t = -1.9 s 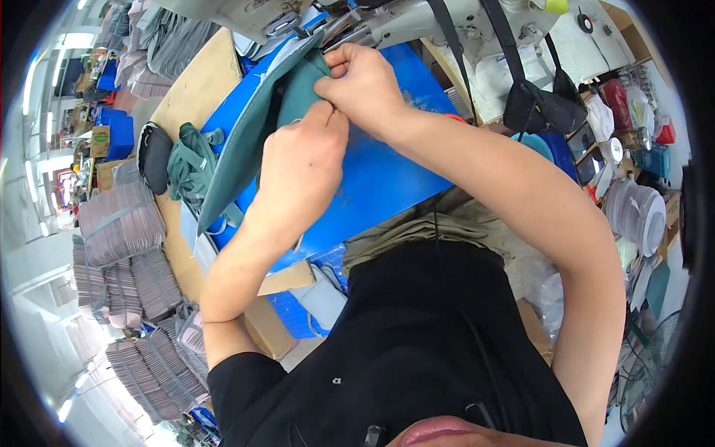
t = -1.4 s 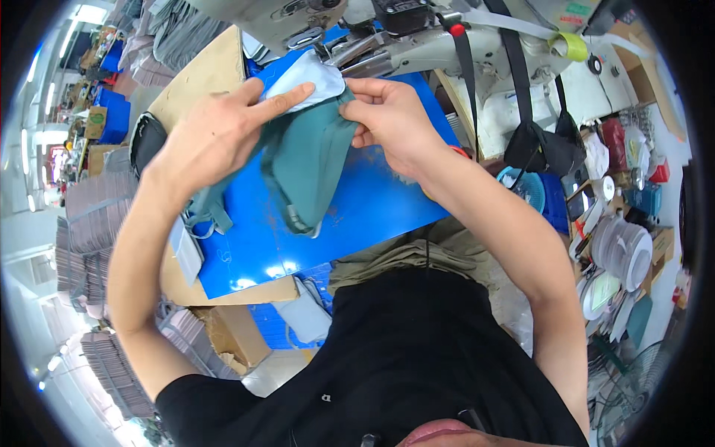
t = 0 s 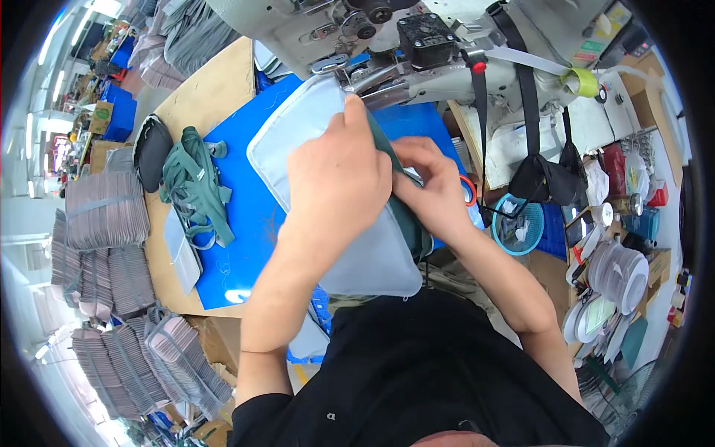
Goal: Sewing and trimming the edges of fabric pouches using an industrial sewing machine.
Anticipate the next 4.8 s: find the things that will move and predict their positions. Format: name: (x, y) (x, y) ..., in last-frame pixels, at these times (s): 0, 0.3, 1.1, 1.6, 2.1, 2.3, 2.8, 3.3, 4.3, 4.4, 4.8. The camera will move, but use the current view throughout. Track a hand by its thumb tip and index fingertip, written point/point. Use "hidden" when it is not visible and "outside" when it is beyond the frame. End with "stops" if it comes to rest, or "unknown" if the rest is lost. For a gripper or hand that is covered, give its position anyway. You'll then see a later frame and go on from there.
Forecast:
light gray and green fabric pouch: (335, 190) (338, 178) (293, 144) (295, 128) (285, 124) (288, 118) (235, 98) (268, 158) (296, 170) (285, 163) (254, 139)
left hand: (373, 155)/(354, 109) (401, 260)/(410, 225) (359, 174)/(373, 146) (270, 163)/(297, 116) (265, 152)/(319, 119) (262, 149)/(322, 118) (288, 130)/(305, 104) (339, 157)/(335, 130) (348, 201)/(374, 171) (348, 192)/(379, 162) (329, 138)/(348, 113)
right hand: (391, 178)/(385, 145) (414, 239)/(408, 216) (373, 167)/(363, 153) (347, 121)/(342, 114) (354, 136)/(350, 116) (356, 136)/(349, 117) (348, 112)/(348, 109) (358, 122)/(354, 116) (382, 184)/(373, 170) (378, 174)/(369, 157) (351, 120)/(345, 111)

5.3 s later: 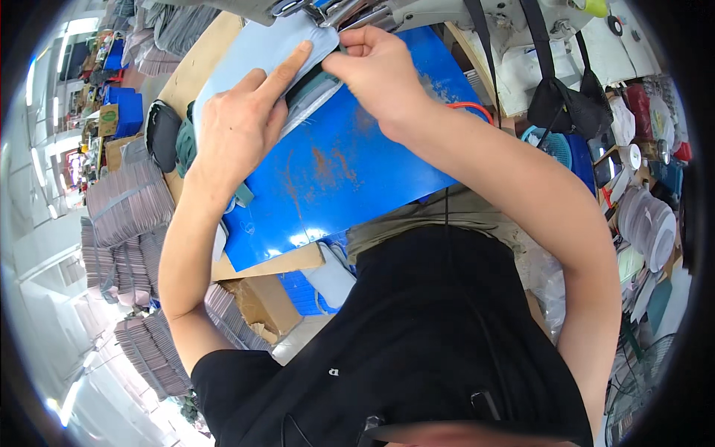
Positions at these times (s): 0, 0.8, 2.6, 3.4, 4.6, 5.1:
light gray and green fabric pouch: (263, 84) (235, 116) (333, 134) (309, 127) (273, 74) (273, 82)
left hand: (278, 100)/(309, 48) (267, 72)/(308, 38) (271, 158)/(258, 138) (240, 155)/(233, 128) (231, 107)/(218, 92) (235, 124)/(222, 110)
right hand: (327, 62)/(330, 48) (329, 56)/(333, 49) (371, 85)/(350, 70) (403, 65)/(406, 62) outside unknown

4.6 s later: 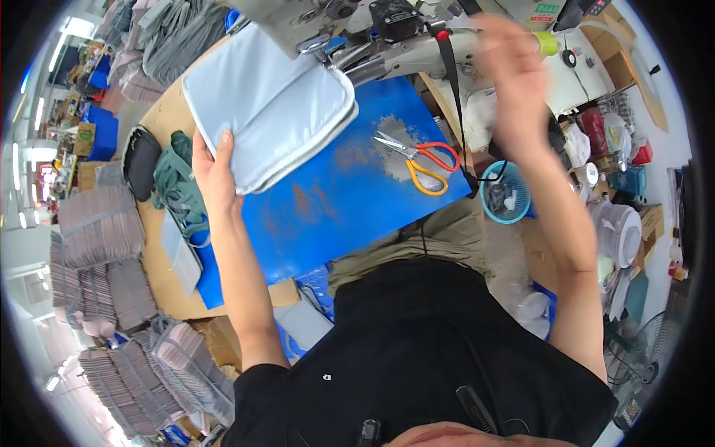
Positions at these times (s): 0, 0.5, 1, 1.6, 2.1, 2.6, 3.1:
light gray and green fabric pouch: (270, 106) (270, 114) (286, 157) (290, 170) (294, 181) (348, 208) (365, 203)
scissors with red and yellow handles: (416, 156) (416, 156) (416, 156) (388, 147) (403, 155) (397, 119) (397, 119)
left hand: (229, 131)/(216, 116) (230, 149)/(216, 135) (262, 195)/(252, 180) unknown

